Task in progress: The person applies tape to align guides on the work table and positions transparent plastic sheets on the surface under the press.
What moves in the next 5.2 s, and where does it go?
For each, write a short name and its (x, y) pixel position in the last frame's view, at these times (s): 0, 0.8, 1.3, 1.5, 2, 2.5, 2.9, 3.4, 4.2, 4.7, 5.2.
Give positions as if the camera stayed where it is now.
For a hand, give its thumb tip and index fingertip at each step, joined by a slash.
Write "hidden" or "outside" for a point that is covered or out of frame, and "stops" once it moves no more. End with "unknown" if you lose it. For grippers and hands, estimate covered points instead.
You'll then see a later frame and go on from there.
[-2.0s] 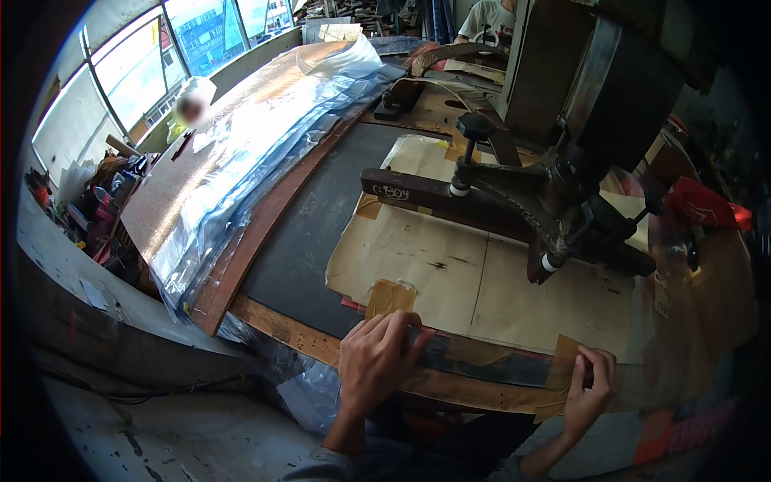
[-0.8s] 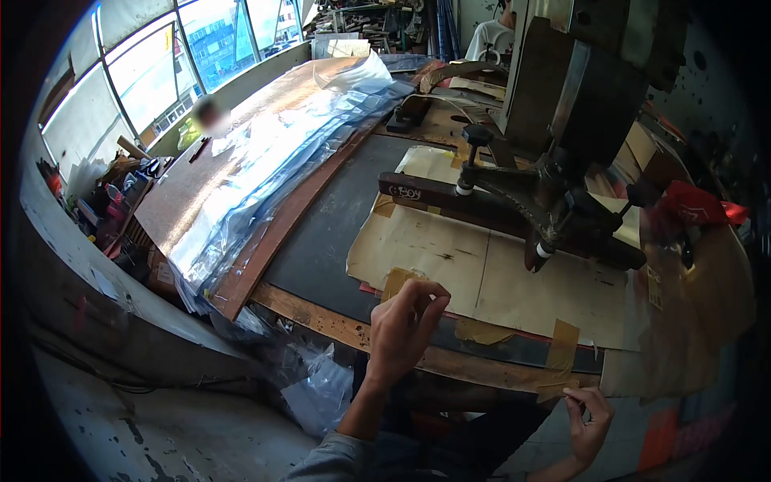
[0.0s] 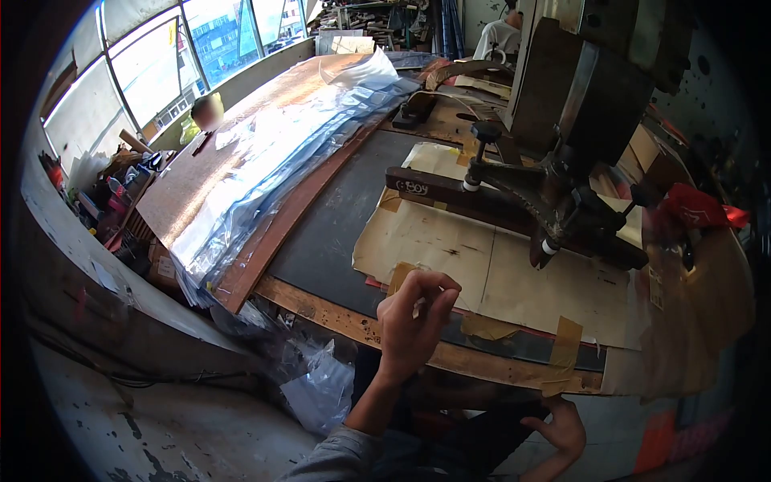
transparent plastic sheet: (488, 392) (501, 373) (515, 364) (517, 357) (505, 333) stops
red tape dispenser: hidden hidden hidden hidden hidden hidden hidden hidden (652, 205) (701, 220) (714, 254)
left hand: (452, 288)/(448, 285) (477, 392)/(478, 344) (496, 410)/(520, 350) (475, 379)/(501, 351) (454, 360)/(473, 336) (460, 353)/(471, 326) (464, 355)/(475, 326) (462, 351)/(472, 325) (473, 349)/(471, 325) (472, 348)/(469, 325) (457, 351)/(472, 327)
right hand: (517, 427)/(533, 395) (597, 364)/(595, 362) (611, 332)/(607, 336) (610, 324)/(605, 328) (595, 301)/(590, 304) (565, 342)/(584, 325) (553, 346)/(575, 325) (572, 343)/(585, 325) (648, 218)/(654, 205) (714, 192)/(713, 203) (736, 227)/(733, 228)

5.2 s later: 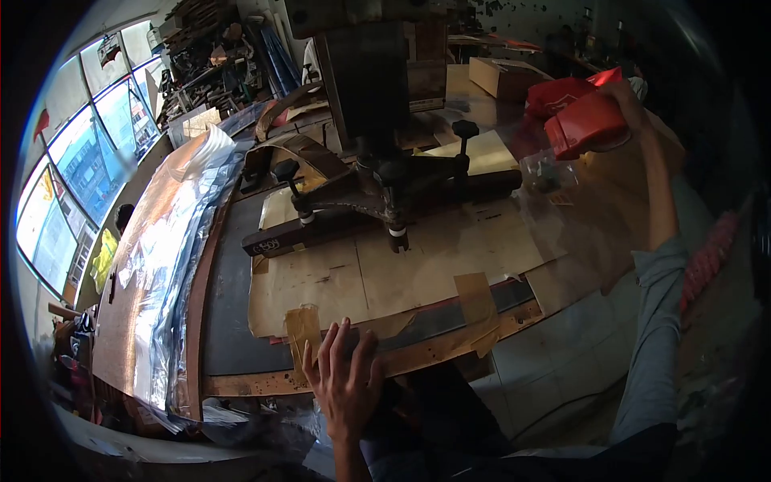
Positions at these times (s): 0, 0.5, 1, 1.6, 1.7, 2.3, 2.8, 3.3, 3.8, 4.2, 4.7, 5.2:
red tape dispenser: (587, 125) (602, 281) (607, 289) (596, 286) (592, 296) (577, 172) (555, 172) (469, 93) (467, 92) (467, 92) hidden hidden
small clear bag of metal tools: (548, 176) (548, 176) (548, 176) (558, 210) (546, 204) (543, 201) (529, 205) (537, 197) (544, 190) (568, 192) (482, 1) hidden
left hand: (371, 361)/(367, 336) (529, 277)/(546, 241) (554, 246)/(565, 229) (566, 246)/(567, 237) (561, 239)/(559, 232) (557, 237)/(555, 221) (549, 231)/(556, 211) (541, 246)/(547, 228) (542, 230)/(547, 220) (558, 235)/(574, 215) (564, 248)/(585, 226) (561, 270)/(571, 256)
right hand: (603, 86)/(601, 89) (600, 281)/(617, 288) (602, 294)/(618, 298) (593, 306)/(615, 317) (597, 327)/(620, 336) (594, 139)/(615, 153) (585, 131)/(587, 140) (473, 95)/(477, 80) (557, 173)/(545, 157) (582, 235)/(582, 220) (499, 16)/(504, 13) (416, 10)/outside

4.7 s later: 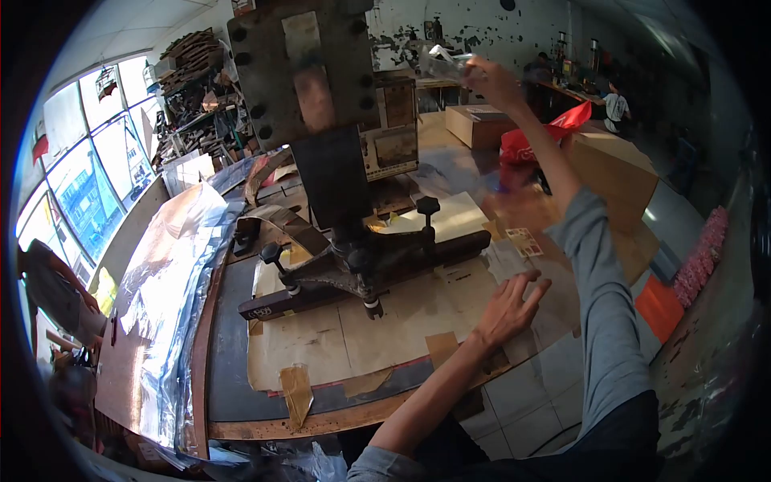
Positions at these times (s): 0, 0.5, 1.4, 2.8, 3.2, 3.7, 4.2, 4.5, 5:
left hand: (529, 302)/(547, 282) (530, 320)/(538, 307) (347, 391)/(330, 368) (320, 417)/(323, 405) (317, 418)/(323, 406) (316, 418)/(323, 406) (323, 415)/(323, 408) (336, 421)/(324, 399) (340, 407)/(318, 378)
right hand: (461, 80)/(466, 75) (387, 73)/(385, 58) (446, 369)/(450, 353) (459, 372)/(450, 355) (461, 373)/(451, 357) (460, 373)/(451, 357) (456, 373)/(451, 359) (441, 403)/(447, 367) (456, 389)/(453, 353)

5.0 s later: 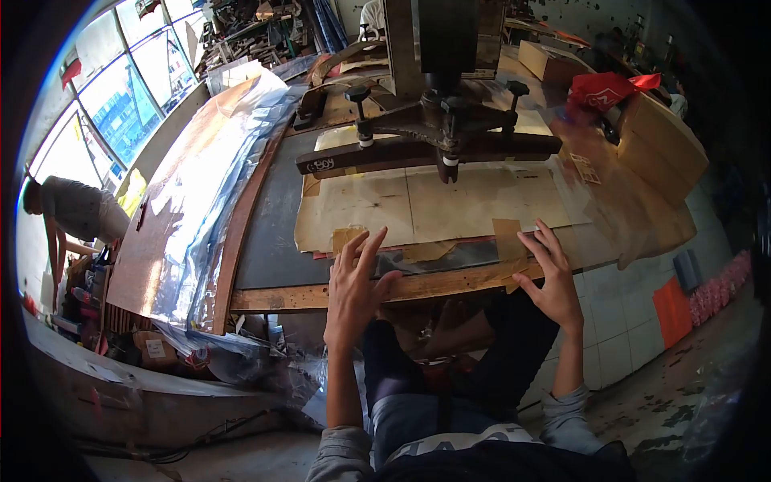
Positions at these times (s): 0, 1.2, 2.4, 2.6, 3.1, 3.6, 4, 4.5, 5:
transparent plastic sheet: (440, 259) (439, 232) (441, 233) (439, 226) (440, 219) (437, 217) stops
left hand: (397, 273)/(382, 233) (387, 218)/(386, 188) (412, 273)/(402, 218) (409, 248)/(393, 200) (396, 222)/(384, 188) (391, 216)/(375, 186) (391, 212)/(378, 184) (391, 204)/(377, 182) (391, 207)/(372, 176)
right hand: (516, 278)/(522, 234) (510, 208)/(504, 182) (508, 241)/(514, 209) (500, 231)/(509, 196) (496, 202)/(499, 178) (501, 205)/(500, 179) (499, 201)/(498, 174) (506, 191)/(506, 176) (504, 202)/(507, 186)

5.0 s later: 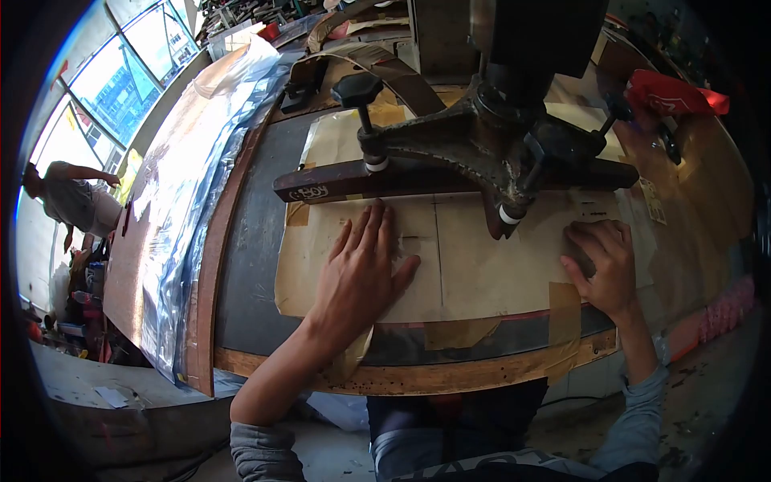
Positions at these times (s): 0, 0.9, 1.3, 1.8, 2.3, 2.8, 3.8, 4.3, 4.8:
left hand: (411, 257)/(384, 205) (406, 254)/(386, 211) (409, 254)/(387, 214) (410, 255)/(387, 214) (408, 252)/(390, 215) (445, 338)/(471, 310) stops
right hand: (566, 258)/(575, 236) (571, 248)/(572, 227) (572, 245)/(573, 225) (573, 245)/(571, 224) (572, 246)/(575, 233) (562, 284)/(572, 282) stops

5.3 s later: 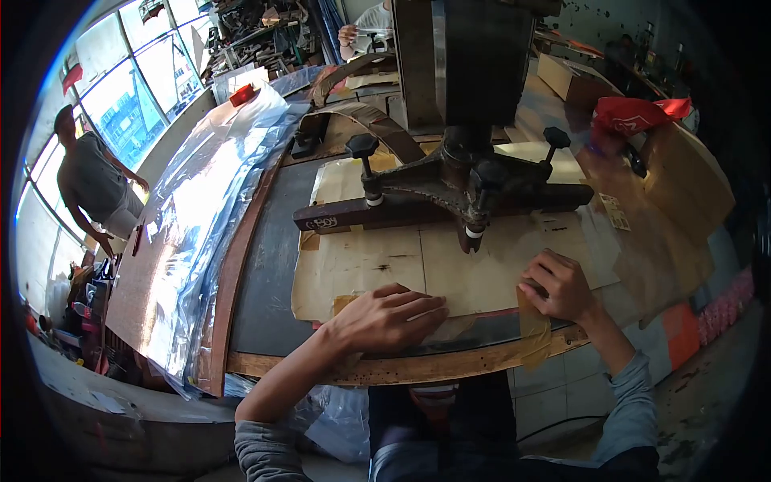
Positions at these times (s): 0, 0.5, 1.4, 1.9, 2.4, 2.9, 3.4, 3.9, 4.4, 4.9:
transparent plastic sheet: (458, 283) (445, 296) (449, 290) (450, 289) (451, 294) (452, 295) (416, 257) (204, 224) (146, 237) (153, 239)
left hand: (428, 326)/(442, 314) (339, 242)/(329, 253) (338, 254)/(327, 261) (339, 256)/(330, 263) (342, 262)/(333, 265) (390, 296)/(388, 277) (264, 253)/(244, 229) (121, 286)/(112, 272) (77, 312)/(65, 310) (86, 315)/(71, 312)
right hand: (524, 287)/(533, 282) (466, 395)/(467, 346) (469, 354)/(463, 331) (490, 317)/(482, 296) (510, 415)/(511, 385) (550, 285)/(550, 266) (562, 228)/(550, 231) (348, 131)/(343, 136) (219, 112)/(230, 106) (235, 119)/(248, 113)

